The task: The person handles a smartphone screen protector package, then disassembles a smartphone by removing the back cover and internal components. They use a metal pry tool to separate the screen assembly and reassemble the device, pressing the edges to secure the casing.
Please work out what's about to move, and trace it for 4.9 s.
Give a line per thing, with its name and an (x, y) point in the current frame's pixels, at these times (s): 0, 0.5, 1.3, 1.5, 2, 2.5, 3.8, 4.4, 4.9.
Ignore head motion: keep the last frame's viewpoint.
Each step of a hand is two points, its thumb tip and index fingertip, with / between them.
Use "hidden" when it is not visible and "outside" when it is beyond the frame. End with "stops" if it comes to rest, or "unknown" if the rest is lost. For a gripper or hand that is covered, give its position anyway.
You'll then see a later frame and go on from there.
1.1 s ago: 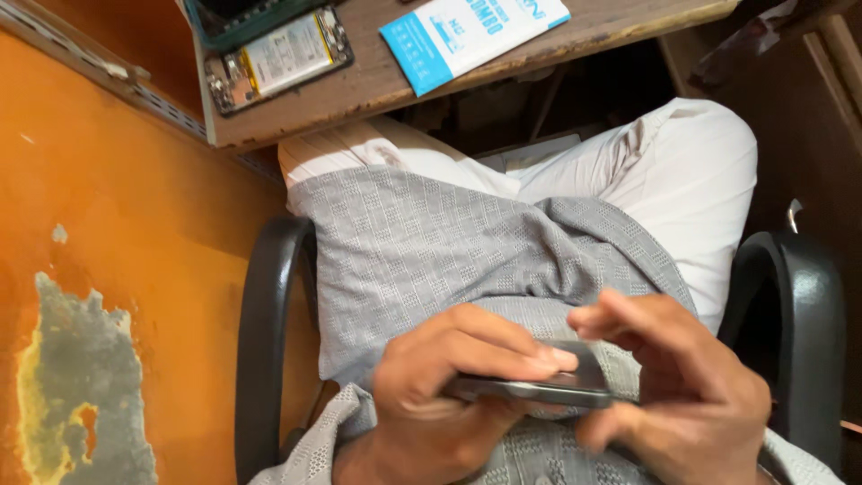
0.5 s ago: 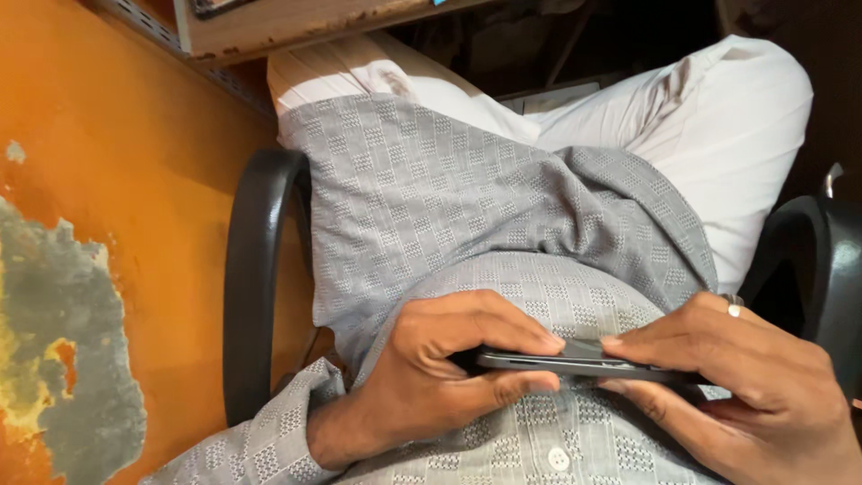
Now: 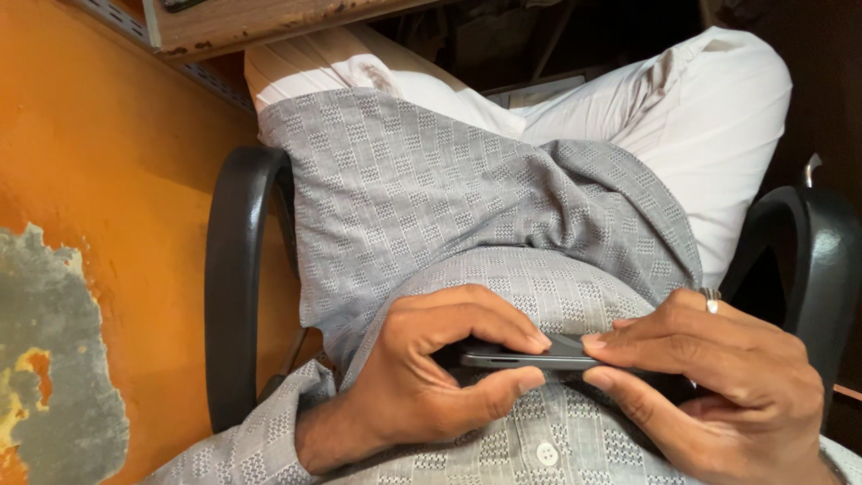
black smartphone: (568, 356) (564, 354) (580, 345) (577, 341) (577, 339) (590, 348) (585, 307) (578, 324) (568, 327)
left hand: (532, 388)/(529, 350) (529, 391)/(530, 354) (561, 367)/(553, 336) (559, 364)/(550, 337) (560, 364)/(551, 335) (572, 384)/(582, 349) (602, 355)/(586, 320) (559, 359)/(542, 319) (558, 368)/(541, 329)
right hand: (592, 375)/(602, 342) (585, 377)/(597, 350) (637, 374)/(630, 331) (673, 369)/(657, 318) (683, 369)/(668, 311) (652, 393)/(655, 352) (616, 366)/(629, 325) (614, 358)/(624, 323) (590, 361)/(597, 323)

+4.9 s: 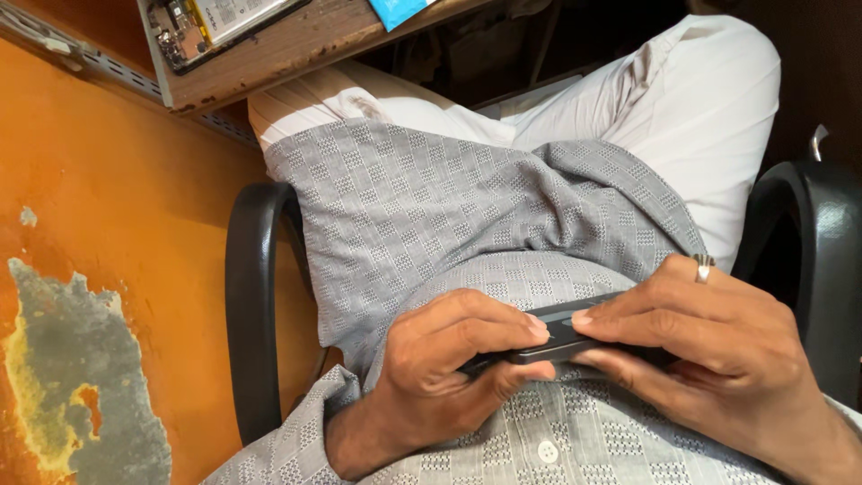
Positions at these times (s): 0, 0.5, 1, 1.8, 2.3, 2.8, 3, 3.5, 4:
black smartphone: (559, 334) (550, 331) (547, 331) (568, 326) (564, 322) (567, 321) (571, 322) (602, 320) (572, 318)
left hand: (551, 378)/(530, 339) (538, 367)/(521, 332) (555, 386)/(531, 326) (552, 354)/(539, 323) (546, 348)/(529, 318) (517, 339)/(546, 312) (522, 342)/(544, 312) (570, 338)/(598, 317) (534, 348)/(568, 325)
right hand: (587, 364)/(589, 326) (564, 358)/(576, 326) (553, 362)/(566, 330) (605, 350)/(611, 328) (627, 343)/(623, 304) (623, 346)/(621, 302) (631, 333)/(630, 308) (631, 370)/(643, 327) (601, 365)/(609, 320)

